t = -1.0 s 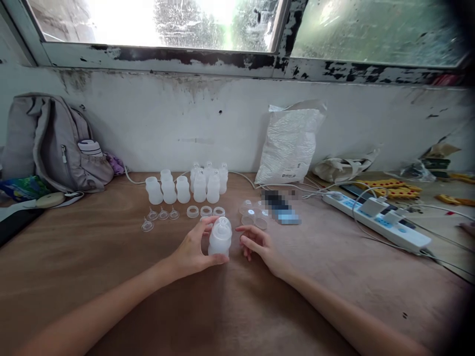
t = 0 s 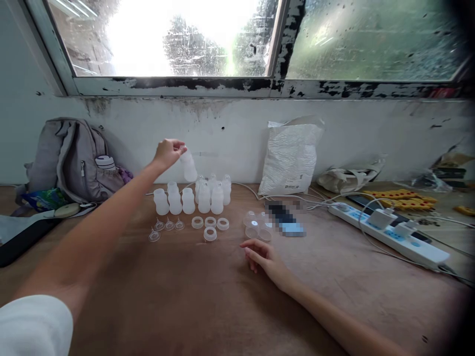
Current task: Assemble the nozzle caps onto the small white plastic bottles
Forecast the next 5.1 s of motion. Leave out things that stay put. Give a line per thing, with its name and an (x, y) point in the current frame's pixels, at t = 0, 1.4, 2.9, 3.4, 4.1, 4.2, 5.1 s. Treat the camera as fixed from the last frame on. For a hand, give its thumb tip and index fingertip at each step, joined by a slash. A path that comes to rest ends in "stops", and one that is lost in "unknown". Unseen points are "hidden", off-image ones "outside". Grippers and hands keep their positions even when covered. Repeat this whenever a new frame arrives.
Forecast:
capped white baby bottle: (189, 165) (188, 184) stops
clear silicone nozzle: (154, 236) (154, 236) (207, 247) (206, 249) (204, 243) (206, 244) (211, 245)
white screw collar ring: (210, 234) (210, 234) (207, 246) (207, 249) (201, 243) (203, 245) (207, 247)
left hand: (186, 148)/(184, 144) (169, 211)/(166, 209) (193, 256)/(205, 234) (208, 257)/(209, 242) (208, 252)/(202, 239) (209, 255)/(203, 240) (211, 258)/(206, 241)
right hand: (245, 248)/(242, 248) (237, 252)/(233, 250) (210, 255)/(211, 245) (209, 244)/(208, 245) (206, 243)/(208, 243) (207, 246)/(207, 246) (217, 242)/(222, 248)

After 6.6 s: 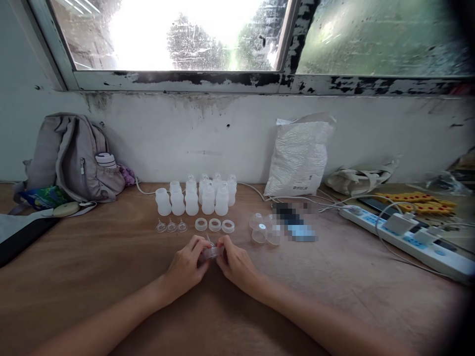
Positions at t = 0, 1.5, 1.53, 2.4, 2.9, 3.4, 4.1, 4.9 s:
clear silicone nozzle: (212, 248) (212, 250) (212, 250) (212, 250) (227, 227) (225, 225) (224, 225) (233, 216)
white screw collar ring: (212, 253) (212, 252) (212, 252) (213, 251) (227, 229) (223, 228) (222, 228) (230, 224)
white plastic bottle body: (175, 189) (175, 189) (175, 189) (174, 183) (203, 220) (210, 229) (219, 241) (218, 256)
left hand: (205, 257)/(211, 252) (205, 244)/(208, 236) (203, 239)/(206, 232) (171, 174)/(169, 173) (198, 204)/(197, 207) unknown
right hand: (221, 255)/(217, 251) (211, 259)/(210, 248) (212, 259)/(210, 247) (213, 259)/(212, 248) (230, 232)/(228, 222) (229, 229)/(225, 223) (225, 232)/(221, 221) (236, 227)/(226, 219)

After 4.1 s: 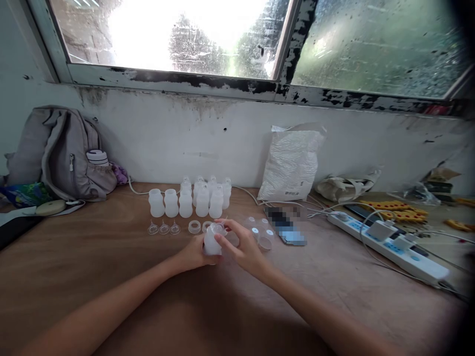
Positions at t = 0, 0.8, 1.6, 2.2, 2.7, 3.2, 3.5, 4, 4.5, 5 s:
clear silicone nozzle: (218, 228) (227, 220) (215, 209) (211, 208) (231, 225) (234, 233) (233, 240) (230, 227) (223, 229) (216, 225)
white screw collar ring: (216, 231) (224, 228) (214, 215) (211, 216) (228, 234) (231, 241) (230, 243) (228, 232) (222, 232) (215, 232)
white plastic bottle body: (212, 244) (212, 260) (210, 242) (209, 244) (220, 267) (223, 274) (220, 255) (222, 244) (216, 240) (214, 247)
clear dome cap: (252, 235) (252, 235) (252, 235) (252, 235) (252, 235) (252, 235) (252, 235) (253, 236) (253, 237) (237, 215)
left hand: (223, 260)/(223, 233) (217, 266)/(224, 261) (222, 244)/(220, 235) (220, 247)/(222, 245) (229, 276)/(233, 267) (231, 282)/(235, 275) (226, 266)/(226, 247) (232, 256)/(229, 236) (224, 254)/(221, 230) (218, 258)/(221, 239)
right hand: (219, 236)/(215, 224) (230, 231)/(221, 223) (233, 219)/(224, 207) (235, 220)/(229, 205) (230, 238)/(213, 223) (218, 247)/(214, 243) (217, 242)/(219, 239) (223, 228)/(223, 218) (251, 237)/(251, 228) (242, 219)/(237, 209)

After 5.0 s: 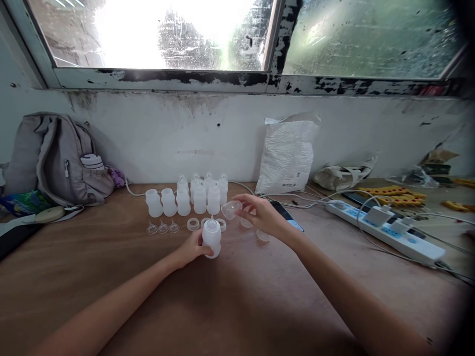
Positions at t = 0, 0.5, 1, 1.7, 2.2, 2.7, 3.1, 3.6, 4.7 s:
clear silicone nozzle: (212, 222) (217, 222) (218, 224) (218, 223) (224, 227) (223, 264) (229, 284) (225, 267) (187, 223)
white screw collar ring: (212, 228) (217, 229) (217, 231) (217, 230) (220, 231) (214, 264) (219, 284) (216, 267) (187, 228)
white plastic bottle body: (212, 243) (215, 246) (215, 247) (215, 248) (208, 242) (192, 261) (194, 281) (193, 265) (185, 244)
clear dome cap: (232, 210) (220, 215) (217, 225) (215, 225) (224, 227) (225, 262) (230, 282) (225, 263) (185, 222)
left hand: (216, 253)/(218, 235) (221, 260)/(223, 240) (220, 260)/(223, 240) (222, 261)/(224, 240) (218, 257)/(213, 231) (192, 248)/(191, 251) (187, 265)/(190, 275) (186, 257)/(189, 262) (196, 232)/(198, 217)
right hand: (237, 214)/(232, 204) (226, 221)/(220, 209) (222, 229)/(215, 220) (219, 227)/(216, 222) (224, 234)/(229, 226) (219, 281)/(217, 257) (218, 310)/(216, 276) (213, 282)/(216, 261) (196, 256)/(194, 234)

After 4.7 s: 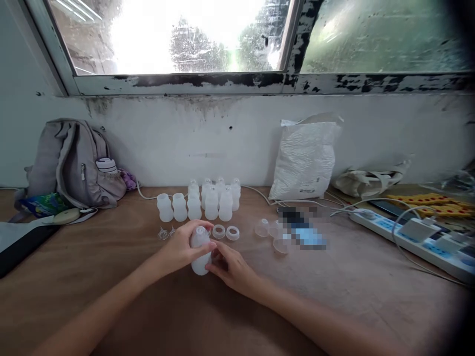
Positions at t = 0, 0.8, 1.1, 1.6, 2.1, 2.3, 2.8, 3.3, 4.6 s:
clear silicone nozzle: (200, 232) (169, 170) hidden hidden hidden hidden hidden hidden hidden
white screw collar ring: (200, 238) (171, 176) hidden hidden hidden hidden hidden hidden hidden
white plastic bottle body: (200, 257) (174, 187) (180, 190) stops
clear dome cap: (200, 233) (169, 169) (178, 179) (179, 183) stops
clear silicone nozzle: (184, 233) (184, 233) (184, 233) (184, 233) (183, 232) (182, 231) (218, 255) (218, 256) (219, 250)
white screw collar ring: (204, 231) (204, 231) (204, 231) (204, 231) (204, 231) (203, 232) (228, 236) (218, 256) (219, 250)
left hand: (211, 244)/(212, 227) (176, 170)/(171, 164) (186, 184)/(182, 178) (187, 184)/(183, 178) (189, 227)/(185, 222) (188, 232)/(184, 230) (220, 260)/(221, 253) (217, 271)/(220, 239) (215, 251)/(216, 248)
right hand: (210, 268)/(207, 243) (217, 259)/(209, 247) (218, 258)/(208, 250) (218, 258)/(210, 250) (216, 253)/(206, 245) (206, 242)/(202, 231) (232, 248)/(232, 227) (222, 266)/(214, 247) (227, 248)/(221, 237)

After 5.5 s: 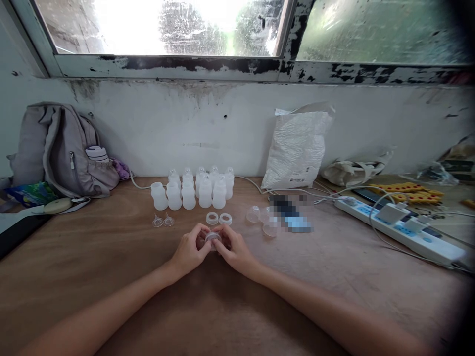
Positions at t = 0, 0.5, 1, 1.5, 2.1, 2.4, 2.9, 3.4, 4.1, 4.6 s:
clear silicone nozzle: (212, 241) (213, 240) (210, 240) (213, 242) (213, 243) (213, 239) (213, 236) (213, 241) (209, 242) (210, 227)
left hand: (210, 241)/(211, 236) (212, 240)/(212, 239) (209, 240)/(209, 241) (212, 239)/(212, 242) (212, 241)/(210, 243) (212, 240)/(210, 240) (210, 243)/(210, 239) (211, 243)/(210, 243) (205, 246)/(204, 245) (206, 238)/(207, 230)
right hand: (216, 241)/(212, 237) (216, 239)/(215, 238) (216, 241)/(213, 239) (217, 240)/(216, 241) (219, 243)/(215, 243) (219, 243)/(215, 240) (219, 246)/(215, 238) (218, 245)/(215, 241) (214, 261)/(208, 248) (219, 240)/(209, 230)

